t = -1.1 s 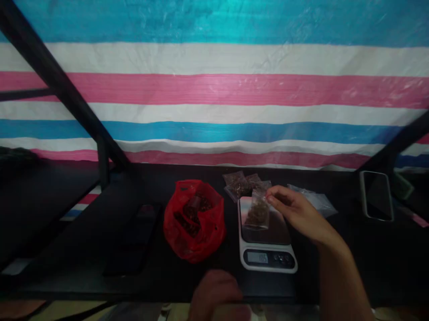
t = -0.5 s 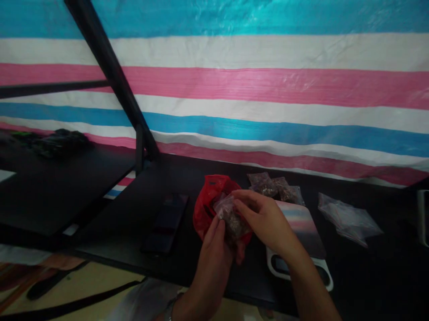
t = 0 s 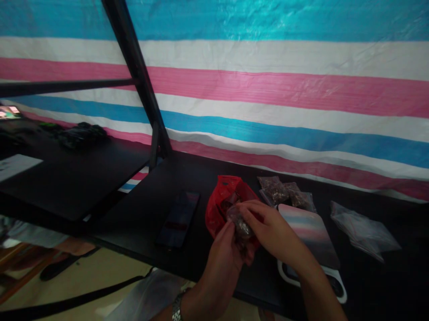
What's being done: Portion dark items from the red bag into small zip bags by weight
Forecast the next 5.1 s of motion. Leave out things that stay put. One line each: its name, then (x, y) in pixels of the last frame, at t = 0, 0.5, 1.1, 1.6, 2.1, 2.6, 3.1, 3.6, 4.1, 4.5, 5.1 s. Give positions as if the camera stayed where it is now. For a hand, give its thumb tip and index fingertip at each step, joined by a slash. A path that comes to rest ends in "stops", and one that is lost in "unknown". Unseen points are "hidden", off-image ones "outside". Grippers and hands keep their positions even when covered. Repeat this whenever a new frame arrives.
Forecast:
small clear zip bag: (241, 223) (244, 216) (300, 226) (297, 226) (297, 226) (297, 225) (262, 252) (222, 247) (222, 225) (227, 215) (223, 213)
small clear scoop cup: (232, 199) (232, 199) (232, 199) (232, 199) (232, 199) (232, 199) (232, 199) (235, 204) (241, 200) (239, 202) (236, 194)
left hand: (240, 215)/(244, 218) (241, 218)/(238, 208) (240, 224)/(248, 211) (246, 237)/(258, 228) (249, 245)/(268, 241) (243, 253)/(259, 246) (277, 278)/(262, 222) (242, 246)/(236, 254) (229, 220)/(227, 218) (232, 210)/(232, 209) (232, 208)/(229, 206)
right hand: (239, 206)/(231, 213) (255, 203)/(252, 199) (318, 212)/(315, 217) (337, 208)/(325, 205) (323, 210)/(313, 214) (308, 209)/(299, 205) (268, 236)/(269, 244) (231, 203)/(230, 202) (245, 197)/(245, 198) (241, 207)/(239, 206) (238, 200)/(240, 197)

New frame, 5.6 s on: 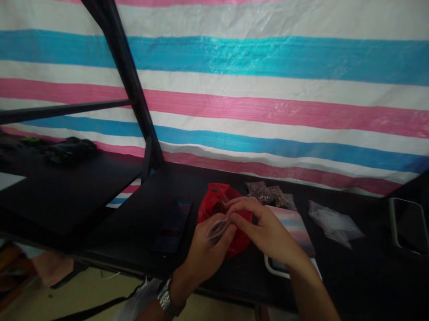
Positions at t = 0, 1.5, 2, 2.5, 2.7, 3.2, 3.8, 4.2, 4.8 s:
small clear zip bag: (219, 229) (291, 230) (291, 230) (291, 230) (288, 231) (278, 205) (272, 200) (266, 201) (268, 202)
right hand: (229, 216)/(225, 217) (299, 201)/(292, 205) (291, 205)/(285, 208) (291, 205)/(286, 211) (288, 210)/(284, 211) (285, 196)/(284, 198) (280, 191)/(286, 185) (274, 190)/(281, 183) (273, 190)/(280, 180)

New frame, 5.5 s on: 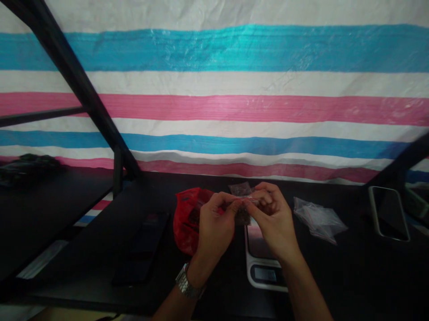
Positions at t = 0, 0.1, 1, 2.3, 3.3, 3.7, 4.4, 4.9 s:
small clear zip bag: (243, 210) (240, 210) (239, 194) stops
small clear zip bag: hidden hidden hidden (247, 221) (194, 208) (194, 220) (185, 209) (212, 263)
red plastic bag: (194, 221) (194, 221) (194, 221) (194, 221) (193, 234) (196, 232) (195, 234) (190, 234)
left hand: (240, 200)/(241, 204) (236, 200)/(237, 206) (201, 184)/(204, 180) (257, 232)/(249, 205) (201, 212)/(201, 199) (196, 225)/(195, 223) (191, 205)/(191, 203) (217, 260)/(216, 253)
right hand: (244, 199)/(256, 188) (240, 202)/(249, 187) (295, 193)/(295, 191) (246, 208)/(248, 197) (209, 219)/(207, 213) (238, 220)/(230, 223) (204, 212)/(200, 210) (218, 230)/(210, 225)

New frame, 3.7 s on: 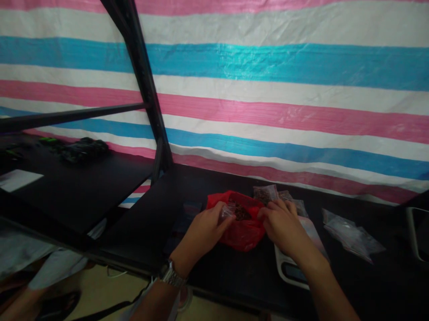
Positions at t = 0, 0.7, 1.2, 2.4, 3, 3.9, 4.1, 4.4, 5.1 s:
small clear zip bag: (228, 211) (221, 201) (246, 252) (246, 268) (233, 254) (220, 226) (222, 224) (226, 222) (217, 216)
small clear scoop cup: hidden hidden (247, 222) (248, 226) (239, 223) (242, 214) (253, 210) (244, 214) (236, 215)
red plastic bag: (238, 220) (237, 222) (248, 218) stops
left hand: (230, 217)/(227, 215) (228, 198)/(225, 196) (253, 249)/(249, 244) (252, 254)/(250, 254) (238, 235)/(236, 239) (226, 209)/(221, 213) unknown
right hand: (268, 218)/(259, 220) (235, 206)/(230, 204) (251, 223)/(243, 218) (250, 234)/(243, 229) (243, 232)/(234, 225) (247, 216)/(244, 211) (253, 212)/(250, 205) (241, 219)/(238, 212) (242, 216)/(238, 214)

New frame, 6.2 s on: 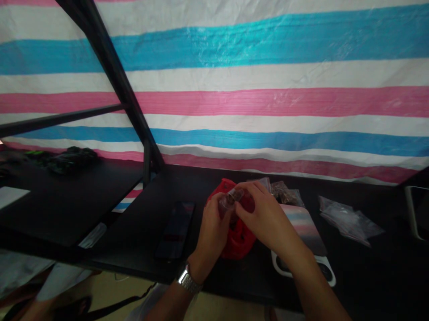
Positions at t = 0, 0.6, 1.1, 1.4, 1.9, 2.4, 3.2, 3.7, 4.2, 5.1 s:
small clear zip bag: (225, 206) (225, 204) (216, 205) (201, 215) (201, 212) (198, 212) (196, 239) (218, 243) (210, 230) (214, 230)
small clear scoop cup: (235, 195) (232, 196) (238, 191) (238, 203) (230, 210) (230, 209) (227, 216) (233, 219) (241, 215) (242, 208)
left hand: (230, 206)/(228, 196) (227, 207)/(225, 193) (222, 203)/(214, 191) (208, 205)/(203, 203) (208, 197)/(207, 206) (205, 194)/(204, 203) (203, 223)/(201, 226) (218, 229)/(217, 227) (213, 214)/(210, 216) (219, 229)/(216, 220)
right hand: (239, 203)/(232, 191) (235, 203)/(227, 192) (242, 198)/(236, 189) (240, 204)/(236, 198) (228, 214)/(226, 209) (227, 212)/(227, 208) (231, 222)/(221, 216) (236, 228)/(228, 223) (239, 226)/(235, 219) (239, 212)/(238, 208)

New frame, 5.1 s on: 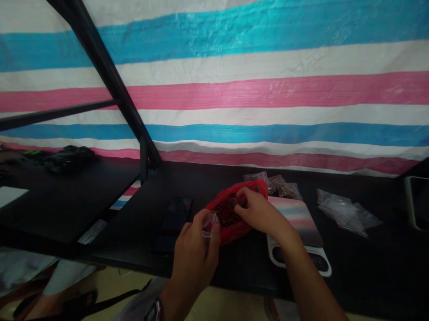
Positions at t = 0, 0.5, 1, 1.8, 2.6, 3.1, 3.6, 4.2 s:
small clear zip bag: (210, 225) (200, 223) (199, 215) (220, 208) (220, 208) (218, 208) (201, 208) (219, 244)
small clear scoop cup: (239, 202) (220, 208) (226, 202) (233, 198) (231, 199) (224, 195) (239, 202) (229, 220)
left hand: (214, 223)/(212, 215) (195, 204)/(201, 211) (209, 208)/(200, 204) (226, 208)/(220, 195) (225, 207)/(221, 193) (224, 207)/(218, 193) (213, 205)/(204, 192) (227, 238)/(224, 226)
right hand: (236, 206)/(235, 203) (220, 215)/(216, 209) (230, 203)/(226, 201) (233, 204)/(229, 196) (232, 205)/(227, 198) (232, 205)/(221, 191) (246, 208)/(236, 199) (232, 230)/(223, 225)

